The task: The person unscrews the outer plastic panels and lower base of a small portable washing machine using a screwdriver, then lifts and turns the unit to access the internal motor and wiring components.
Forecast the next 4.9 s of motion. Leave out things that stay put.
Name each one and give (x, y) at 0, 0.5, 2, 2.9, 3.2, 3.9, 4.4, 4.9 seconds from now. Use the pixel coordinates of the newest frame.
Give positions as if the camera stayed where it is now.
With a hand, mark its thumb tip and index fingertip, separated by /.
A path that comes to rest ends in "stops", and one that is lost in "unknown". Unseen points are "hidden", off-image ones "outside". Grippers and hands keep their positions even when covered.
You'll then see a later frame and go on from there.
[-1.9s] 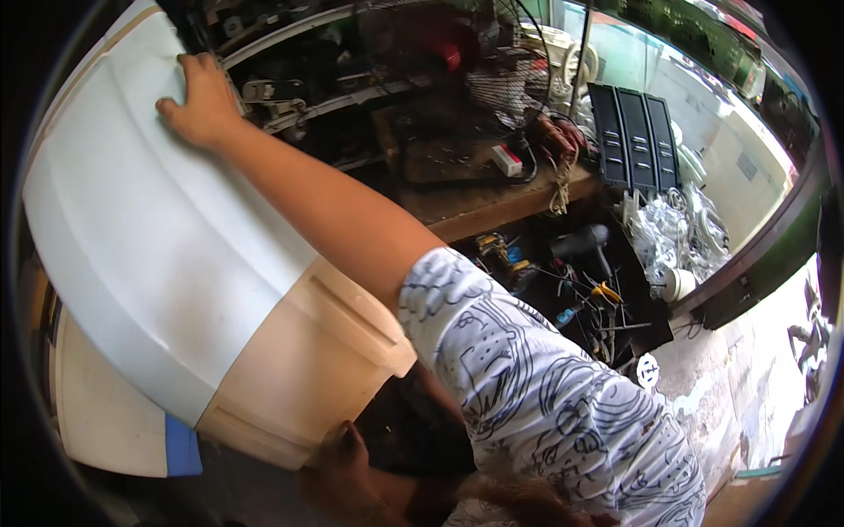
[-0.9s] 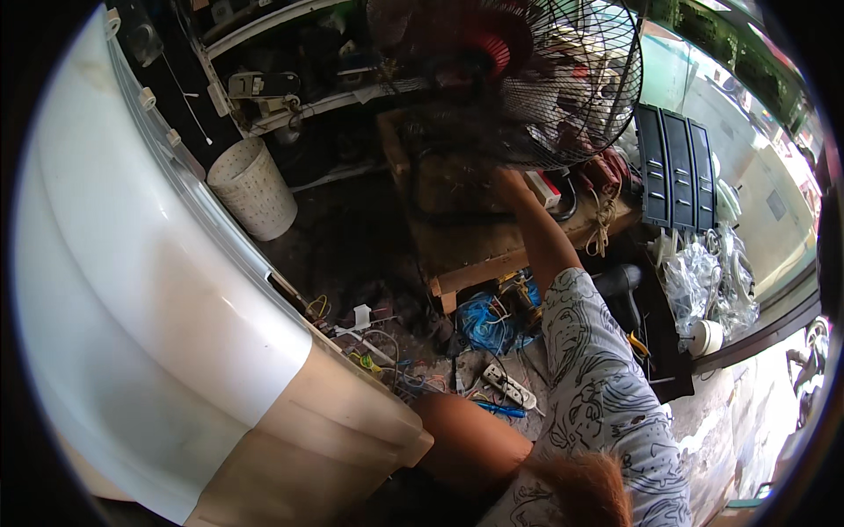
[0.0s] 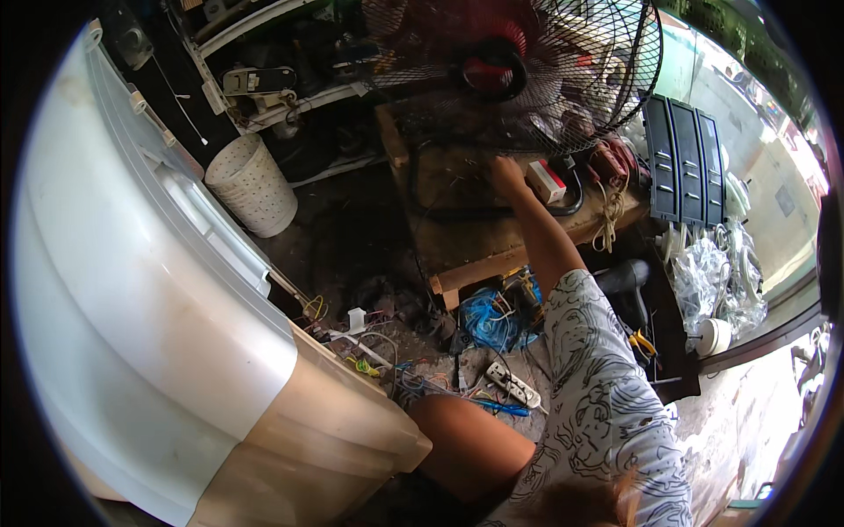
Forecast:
long blue-handled screwdriver: hidden hidden hidden hidden (492, 428) (492, 428) (516, 442) outside
left hand: (346, 492)/(360, 478) (352, 489)/(367, 474) (407, 522)/(407, 505) (357, 481)/(365, 491) (343, 491)/(349, 504) (372, 521)/(373, 518) outside outside
right hand: (489, 172)/(486, 167) (482, 174)/(486, 167) (508, 408)/(499, 404) (536, 420)/(533, 409) (533, 439)/(531, 427) (481, 428)/(480, 414) (523, 418)/(519, 419) (467, 518)/(448, 505)

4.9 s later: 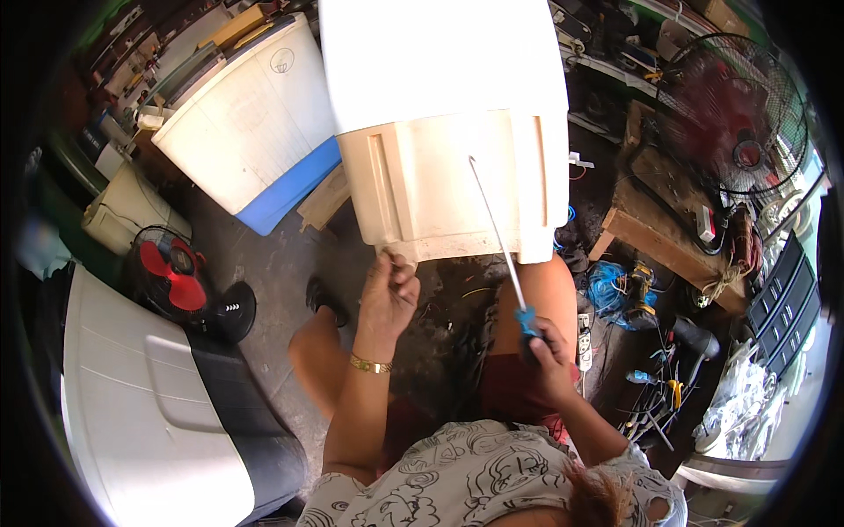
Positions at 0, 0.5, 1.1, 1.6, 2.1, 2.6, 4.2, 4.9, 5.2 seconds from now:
long blue-handled screwdriver: (516, 283) (409, 283) (376, 305) (363, 313) (385, 319) (389, 260) (403, 247) (392, 242) (394, 244)
small metal screw: hidden hidden hidden (323, 257) (331, 253) (375, 161) hidden hidden hidden
left hand: (379, 256)/(389, 254) (346, 235)/(364, 234) (323, 250)/(331, 240) (311, 257)/(321, 253) (318, 242)/(332, 246) (377, 166)/(374, 163) (388, 263)/(380, 263) (415, 286)/(404, 286) (413, 296)/(405, 292)
right hand: (529, 343)/(527, 324) (466, 345)/(464, 328) (447, 352)/(447, 333) (443, 358)/(441, 341) (454, 363)/(448, 352) (413, 309)/(409, 306) (426, 292)/(409, 301) (429, 295)/(415, 304) (427, 300)/(413, 311)

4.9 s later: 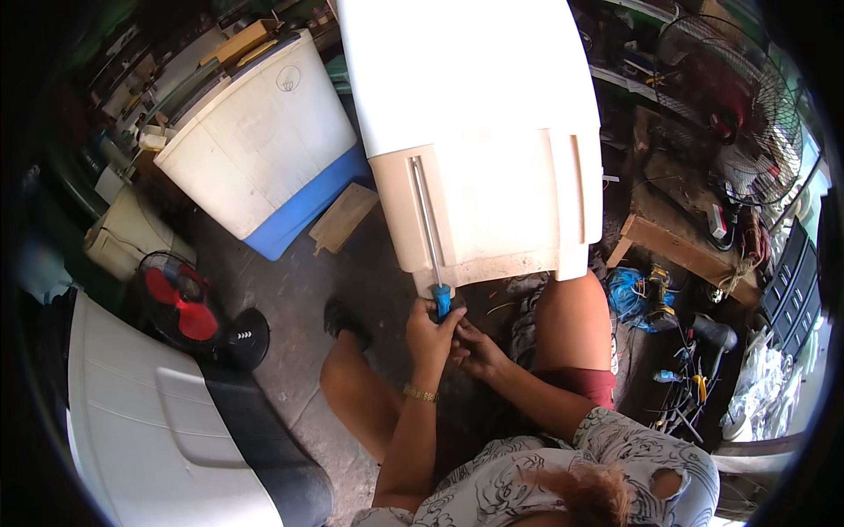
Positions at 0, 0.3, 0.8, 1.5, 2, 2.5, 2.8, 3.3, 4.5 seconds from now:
left hand: (454, 307)/(441, 308) (453, 317)/(443, 314) (451, 317)/(441, 311) (454, 312)/(444, 310) (447, 306)/(434, 302) (449, 305)/(441, 299) (437, 307)/(432, 299) (450, 302)/(443, 304) (426, 288)/(420, 287)
right hand: (468, 315)/(452, 325) (465, 320)/(452, 332) (463, 323)/(441, 341) (464, 329)/(445, 346) (465, 324)/(447, 339) (463, 324)/(446, 339) (459, 320)/(440, 338) (461, 323)/(443, 334) (466, 311)/(450, 328)

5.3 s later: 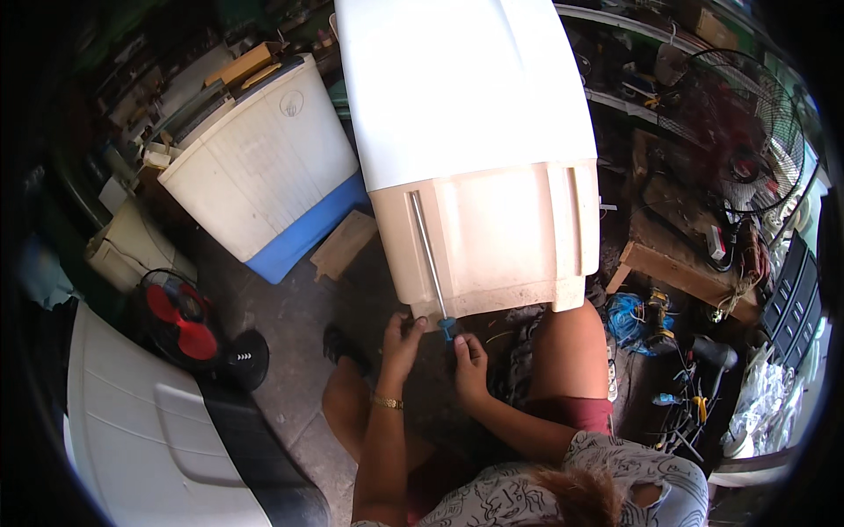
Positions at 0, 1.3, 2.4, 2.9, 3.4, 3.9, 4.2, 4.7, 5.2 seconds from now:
long blue-handled screwdriver: (439, 296) (439, 296) (519, 383) (527, 377) (544, 378) (556, 328) (566, 303) (571, 295) (568, 290)
small metal screw: hidden hidden (427, 321) (439, 312) (467, 301) (536, 214) (566, 193) hidden hidden
left hand: (424, 320)/(416, 319) (409, 333)/(412, 335) (420, 320)/(429, 302) (432, 314)/(446, 299) (462, 294)/(472, 285) (537, 209)/(538, 206) (564, 200)/(560, 192) (562, 197)/(556, 185) (575, 224)/(566, 203)
right hand: (452, 341)/(447, 344) (446, 333)/(440, 343) (560, 413)/(557, 409) (567, 410)/(563, 408) (591, 401)/(568, 409) (566, 376)/(568, 370) (566, 351)/(568, 342) (572, 340)/(572, 334) (578, 331)/(571, 325)

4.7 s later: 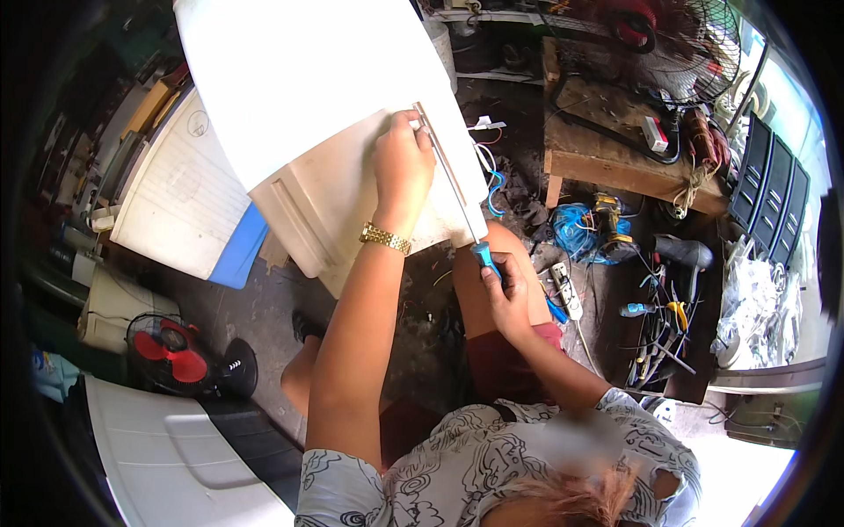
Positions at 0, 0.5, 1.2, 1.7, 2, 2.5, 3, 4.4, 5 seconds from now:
long blue-handled screwdriver: (471, 224) (467, 220) (463, 220) (464, 215) (460, 203) (465, 199) stops
left hand: (420, 130)/(414, 120) (438, 153)/(421, 136) (483, 242)/(474, 235) (345, 106)/(324, 69) (344, 98)/(326, 62) unknown
right hand: (484, 270)/(484, 264) (487, 260)/(481, 255) (495, 288)/(508, 272) (506, 271)/(493, 265) (509, 252)/(485, 255) (501, 257)/(482, 260) (509, 255)/(486, 255) (497, 262)/(484, 272) (482, 258)/(487, 253)

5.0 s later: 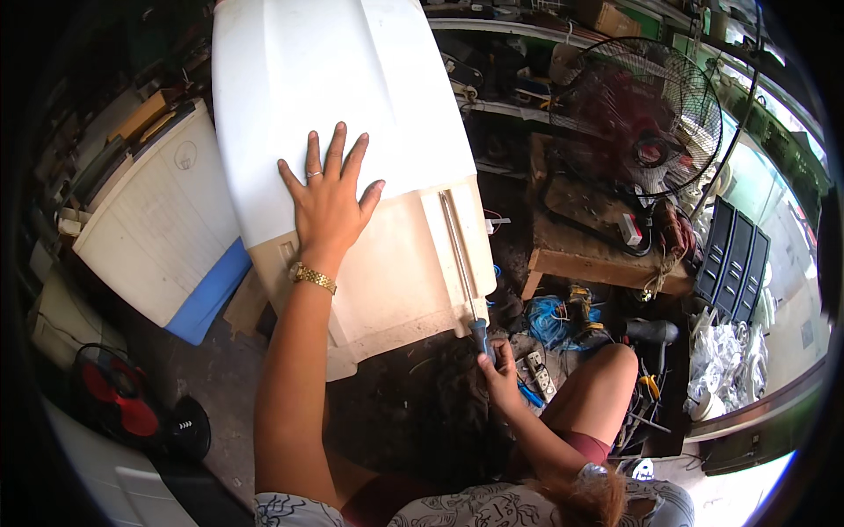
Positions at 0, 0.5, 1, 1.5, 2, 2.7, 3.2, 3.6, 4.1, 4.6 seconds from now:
long blue-handled screwdriver: (471, 298) (473, 298) (471, 297) (474, 297) (474, 296) (474, 299) (470, 297) (466, 301) (474, 301) (503, 328)
right hand: (485, 353)/(486, 348) (483, 347)/(485, 346) (485, 344)/(485, 342) (485, 341)/(486, 338) (491, 341)/(490, 336) (493, 339)/(474, 337) (490, 340)/(472, 347) (483, 332)/(464, 343) (499, 322)/(473, 346) (515, 347)/(503, 354)

